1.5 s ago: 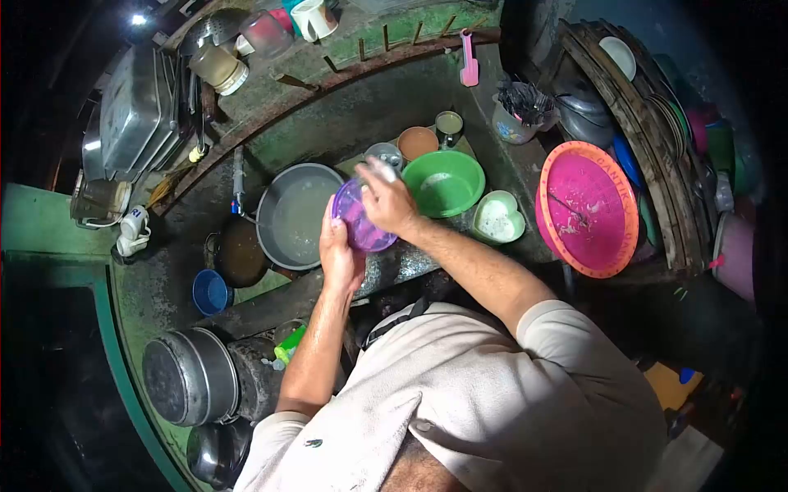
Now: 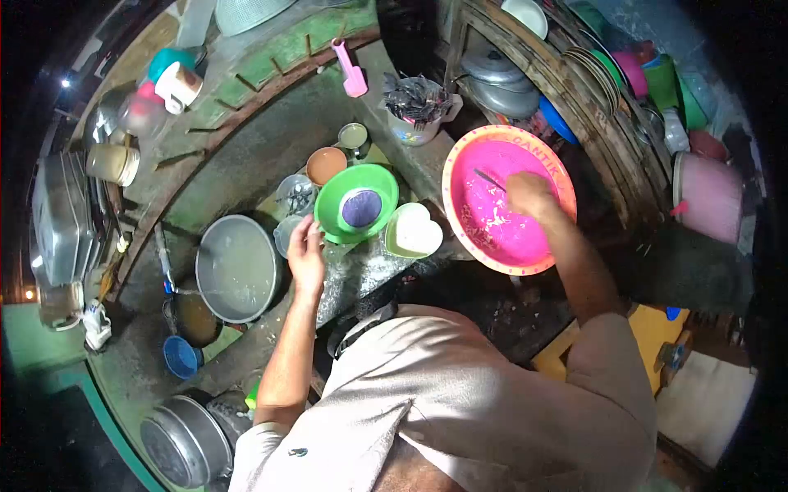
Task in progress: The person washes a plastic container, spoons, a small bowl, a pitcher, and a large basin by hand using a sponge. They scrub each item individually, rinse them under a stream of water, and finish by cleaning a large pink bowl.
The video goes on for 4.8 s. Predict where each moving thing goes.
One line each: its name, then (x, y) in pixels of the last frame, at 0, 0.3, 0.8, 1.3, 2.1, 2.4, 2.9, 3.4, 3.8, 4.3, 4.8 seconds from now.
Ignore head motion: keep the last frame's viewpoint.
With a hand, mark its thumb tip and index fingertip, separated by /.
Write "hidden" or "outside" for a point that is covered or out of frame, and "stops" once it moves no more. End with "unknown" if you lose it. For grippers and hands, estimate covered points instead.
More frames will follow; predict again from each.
metal spoon: (491, 181) (432, 204) (291, 266) (243, 269) (250, 257) (260, 270) (266, 275) (276, 260) (283, 240) (295, 254) hidden
green scouring sponge: hidden hidden (273, 247) (261, 255) (277, 235) (268, 243) (278, 238) (282, 247) (309, 245) (331, 278) (485, 221)
left hand: (317, 229)/(313, 216) (383, 228)/(390, 182) (288, 270)/(294, 249) (247, 299)/(248, 270) (258, 293)/(258, 265) (260, 295)/(259, 270) (264, 300)/(273, 298) (274, 287)/(275, 266) (287, 272)/(296, 257) (264, 227)/(277, 233) (276, 207)/(283, 204)
right hand: (514, 195)/(515, 196) (421, 195)/(424, 191) (259, 243)/(262, 232) (238, 232)/(237, 231) (261, 207)/(262, 203) (250, 216)/(250, 217) (254, 203)/(254, 219) (264, 219)/(264, 221) (286, 217)/(283, 225) (305, 269)/(308, 278) (483, 184)/(476, 188)

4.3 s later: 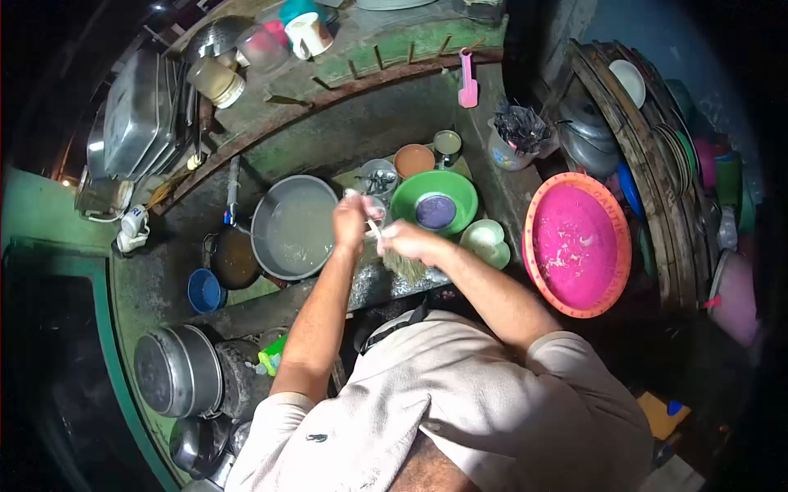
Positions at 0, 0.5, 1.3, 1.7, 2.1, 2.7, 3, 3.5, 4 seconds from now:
green scouring sponge: (404, 262) (561, 254) (636, 304) (497, 272) (383, 294) (274, 310) (225, 276) (237, 289) (249, 300)
large pink basin with orange rim: (576, 245) (576, 245) (575, 248) (387, 216) (320, 247) (234, 297) (194, 266) (210, 277) (212, 305)
left hand: (355, 194)/(365, 204) (361, 182)/(367, 181) (524, 240)/(529, 223) (351, 273)/(345, 254) (287, 296)/(282, 282) (212, 339)/(205, 331) (231, 380)/(230, 371) (243, 388)/(246, 379) (206, 371)/(213, 362)
right hand: (383, 245)/(382, 254) (569, 221)/(562, 223) (632, 289)/(645, 277) (494, 271)/(474, 237) (381, 284)/(368, 277) (257, 294)/(262, 292) (216, 258)/(213, 274) (227, 268)/(224, 279) (230, 284)/(234, 287)

